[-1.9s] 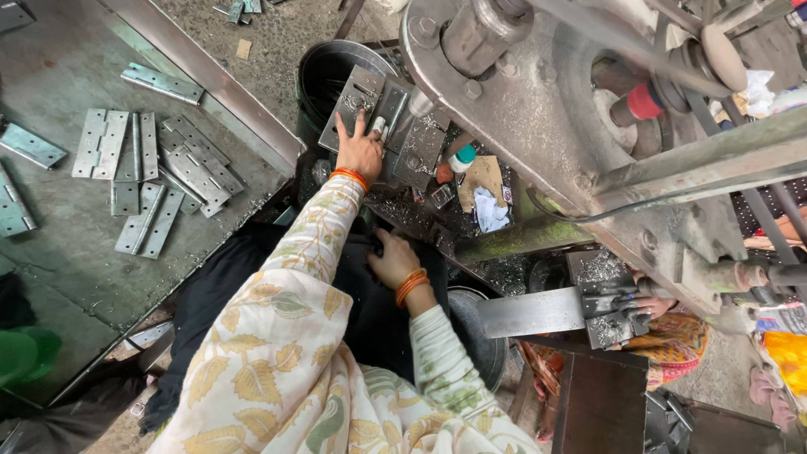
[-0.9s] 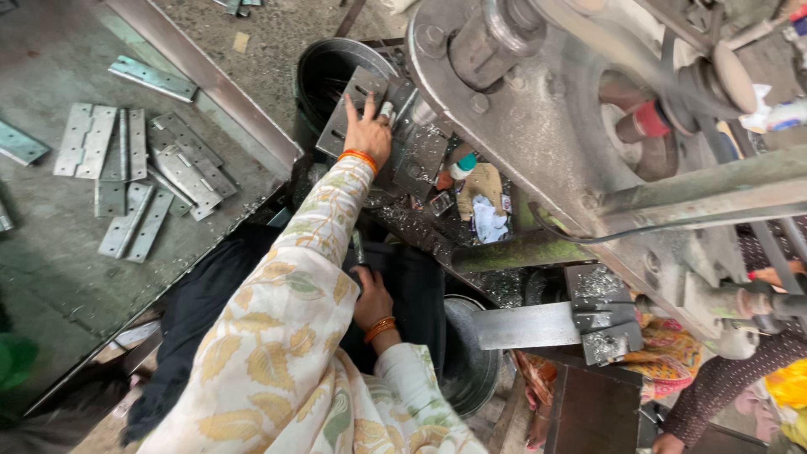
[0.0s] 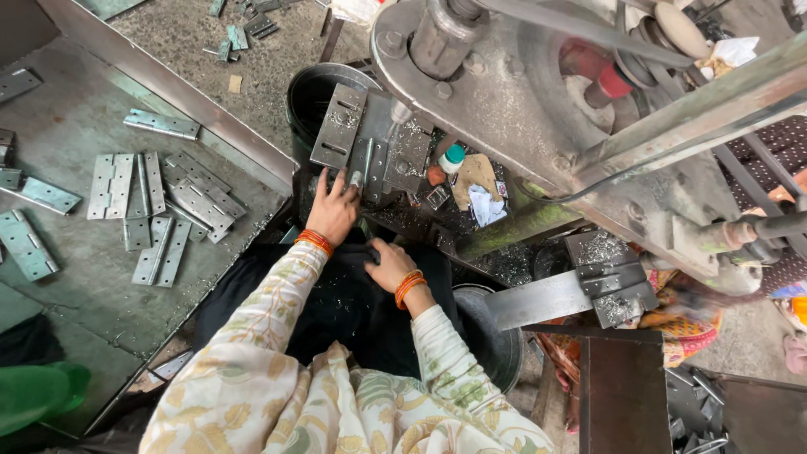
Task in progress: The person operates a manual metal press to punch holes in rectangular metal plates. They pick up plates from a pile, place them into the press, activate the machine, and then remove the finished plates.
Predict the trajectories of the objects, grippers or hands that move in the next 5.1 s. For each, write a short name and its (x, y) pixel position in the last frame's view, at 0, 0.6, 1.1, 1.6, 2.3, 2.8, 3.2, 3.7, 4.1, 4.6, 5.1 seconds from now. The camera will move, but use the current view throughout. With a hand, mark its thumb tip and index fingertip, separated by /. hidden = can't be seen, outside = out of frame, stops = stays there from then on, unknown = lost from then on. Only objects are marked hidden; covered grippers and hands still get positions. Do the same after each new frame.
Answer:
steel butt hinge: (368, 164) (383, 186) (369, 162) (376, 152) (372, 135) (372, 127) (375, 125) (377, 121) stops
steel butt hinge: (161, 251) (161, 251) (161, 251) (161, 251) (161, 251) (161, 251) (161, 251) (161, 251) (161, 251) (154, 252) (190, 220)
press lever with black grip: (373, 250) (382, 250) (382, 250) (370, 264) (361, 261) (363, 250) (361, 259) (354, 268) (364, 263) (358, 261) (364, 257)
left hand: (352, 207)/(353, 194) (354, 178)/(349, 168) (367, 201)/(359, 177) (363, 186)/(364, 169) (360, 167)/(359, 155) (366, 155)/(364, 147) (365, 163)/(365, 143) (363, 160)/(365, 141) (294, 204)/(289, 174) (172, 274)/(163, 259) (203, 241)/(178, 225)
right hand: (365, 265)/(370, 244) (397, 204)/(408, 185) (377, 206)/(373, 180) (361, 285)/(368, 257) (356, 282)/(360, 258) (361, 271)/(365, 246) (355, 282)/(359, 259) (344, 291)/(353, 270) (361, 277)/(362, 257) (356, 273)/(358, 254) (357, 269)/(360, 248)

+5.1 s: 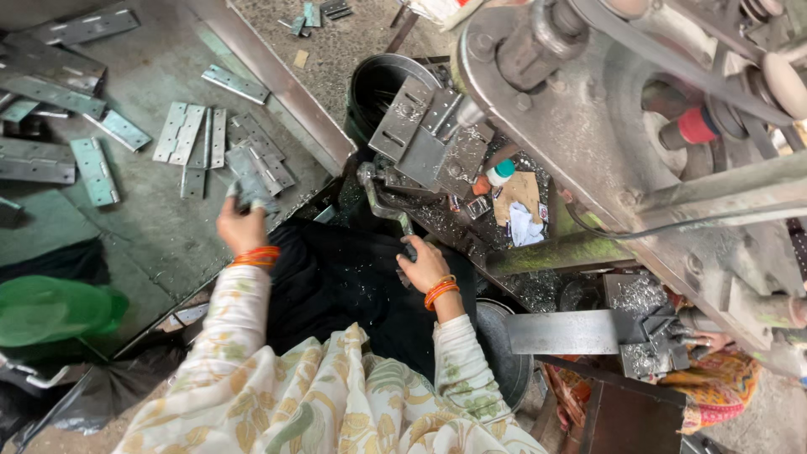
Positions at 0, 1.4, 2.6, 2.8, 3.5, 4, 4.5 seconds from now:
steel butt hinge: (251, 179) (434, 141) (438, 139) (438, 135) (440, 128) (440, 116) (448, 116)
press lever with black grip: (410, 247) (405, 258) (402, 264) (407, 256) (401, 257) stops
left hand: (258, 201)/(239, 182) (428, 182)/(420, 158) (419, 165)/(418, 156) (420, 162)/(419, 153) (415, 162)/(422, 143) (422, 151)/(425, 137) (430, 143)/(433, 127)
right hand: (398, 257)/(404, 238) (392, 274)/(398, 255) (388, 280)/(393, 261) (395, 273)/(404, 249) (392, 276)/(401, 253) (385, 276)/(393, 260) (383, 275)/(392, 260)

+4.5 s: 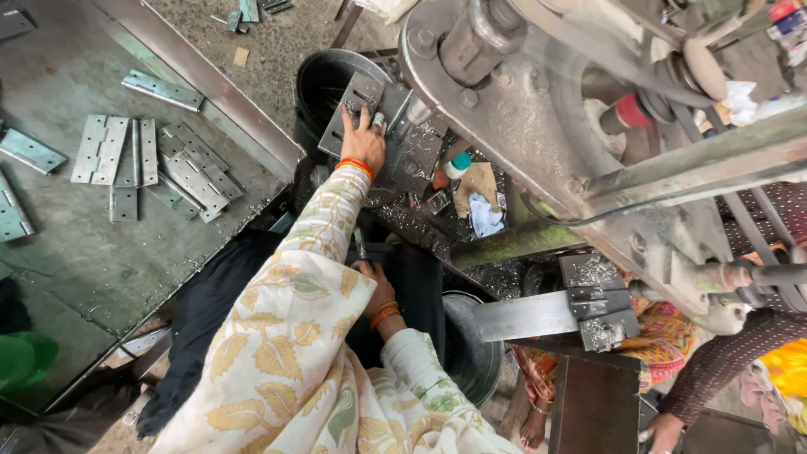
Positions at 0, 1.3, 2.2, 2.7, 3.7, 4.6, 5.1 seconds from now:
steel butt hinge: (396, 116) (397, 186) (385, 149) (384, 137) (388, 126) (393, 114) (393, 114)
press lever with black grip: (362, 261) (380, 259) (367, 267) (369, 252) (362, 265) (367, 264) (367, 254)
left hand: (381, 145)/(382, 128) (369, 171)/(372, 160) (367, 180)/(370, 163) (372, 163)/(373, 148) (374, 168)/(375, 153) (348, 171)/(347, 148) (229, 200)/(222, 190)
right hand: (347, 282)/(355, 266) (420, 193)/(421, 193) (354, 284)/(359, 262) (362, 275)/(367, 251) (351, 285)/(357, 265) (354, 280)/(364, 254) (356, 265)/(361, 247)

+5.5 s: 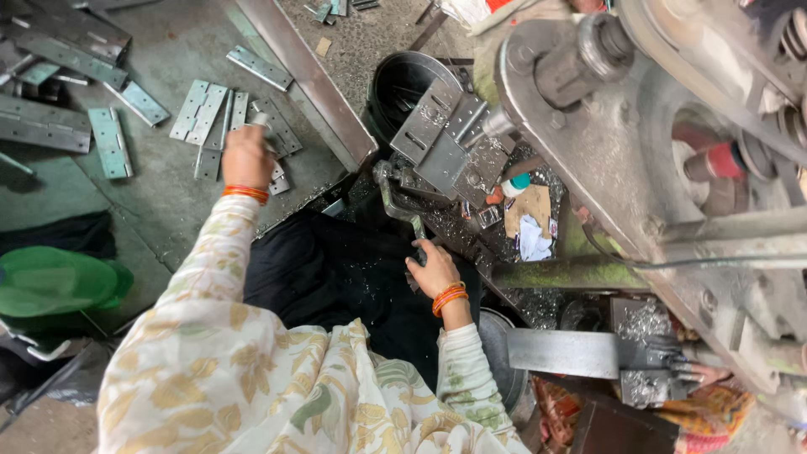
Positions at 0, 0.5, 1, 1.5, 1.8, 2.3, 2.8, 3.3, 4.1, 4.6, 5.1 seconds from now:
steel butt hinge: (261, 143) (418, 161) (454, 165) (454, 154) (455, 149) (458, 139) (462, 135) (465, 126) (472, 120) (448, 169) (447, 188)
left hand: (259, 149)/(260, 130) (382, 158)/(369, 140) (440, 200)/(441, 175) (428, 179)/(433, 164) (432, 179)/(435, 163) (439, 162)/(437, 153) (443, 158)/(444, 146) (443, 161)/(446, 145) (453, 146)/(454, 131) (417, 204)/(421, 190) (423, 179)/(418, 168)
right hand: (407, 260)/(415, 242) (410, 259)/(420, 240) (409, 261)/(423, 241) (419, 250)/(431, 228) (398, 273)/(408, 255) (413, 262)/(423, 237) (411, 267)/(423, 244) (395, 277)/(401, 260) (388, 277)/(402, 258) (413, 262)/(422, 242) (455, 223)/(467, 208)

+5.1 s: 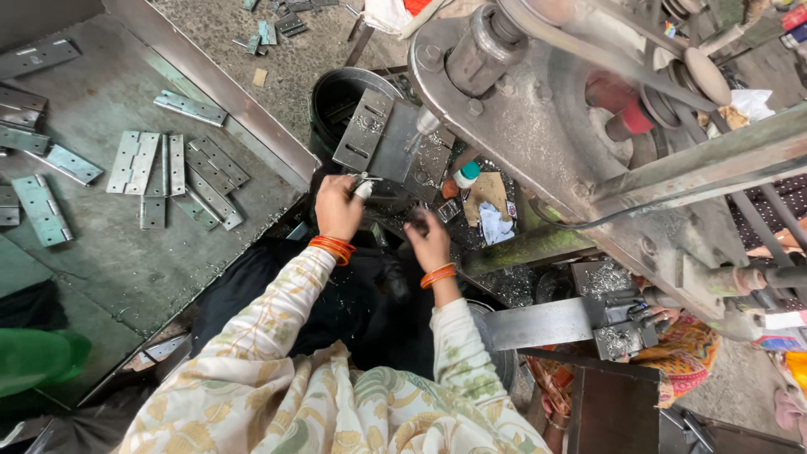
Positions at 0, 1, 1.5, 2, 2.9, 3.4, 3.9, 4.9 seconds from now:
steel butt hinge: (388, 195) (391, 159) (393, 158) (393, 140) (399, 138) (396, 131) (399, 128) (402, 124)
press lever with black grip: (391, 269) (382, 255) (381, 258) (370, 265) (379, 259) (374, 262) (369, 275) (374, 263)
left hand: (364, 191)/(357, 182) (372, 192)/(378, 175) (373, 183)/(378, 169) (377, 173)/(380, 160) (379, 171)/(384, 157) (383, 166)/(386, 150) (380, 170)/(381, 155) (171, 193)/(169, 184)
right hand: (406, 227)/(416, 211) (374, 276)/(384, 245) (376, 276)/(377, 250) (361, 290)/(365, 272) (372, 274)/(376, 253) (369, 278)/(372, 258) (360, 293)/(364, 277) (367, 272)/(366, 257)

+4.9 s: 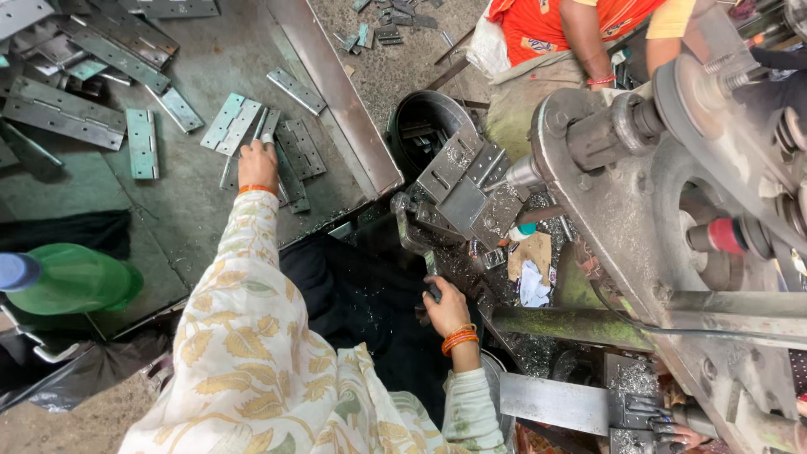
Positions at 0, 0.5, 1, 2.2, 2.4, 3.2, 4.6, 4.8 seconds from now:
steel butt hinge: (261, 136) (309, 171) (482, 189) (493, 190) (493, 184) (501, 177) (488, 215) (490, 218)
left hand: (265, 154)/(266, 145) (303, 192)/(285, 166) (452, 230)/(472, 211) (460, 205)/(465, 188) (462, 202)/(457, 196) (470, 197)/(469, 188) (438, 238)/(449, 221) (444, 234)/(451, 221)
right hand: (425, 292)/(428, 277) (428, 291)/(431, 277) (431, 296)/(440, 278) (429, 294)/(441, 272) (418, 300)/(427, 283) (407, 306)/(413, 293) (423, 298)/(432, 280) (421, 295)/(435, 274)

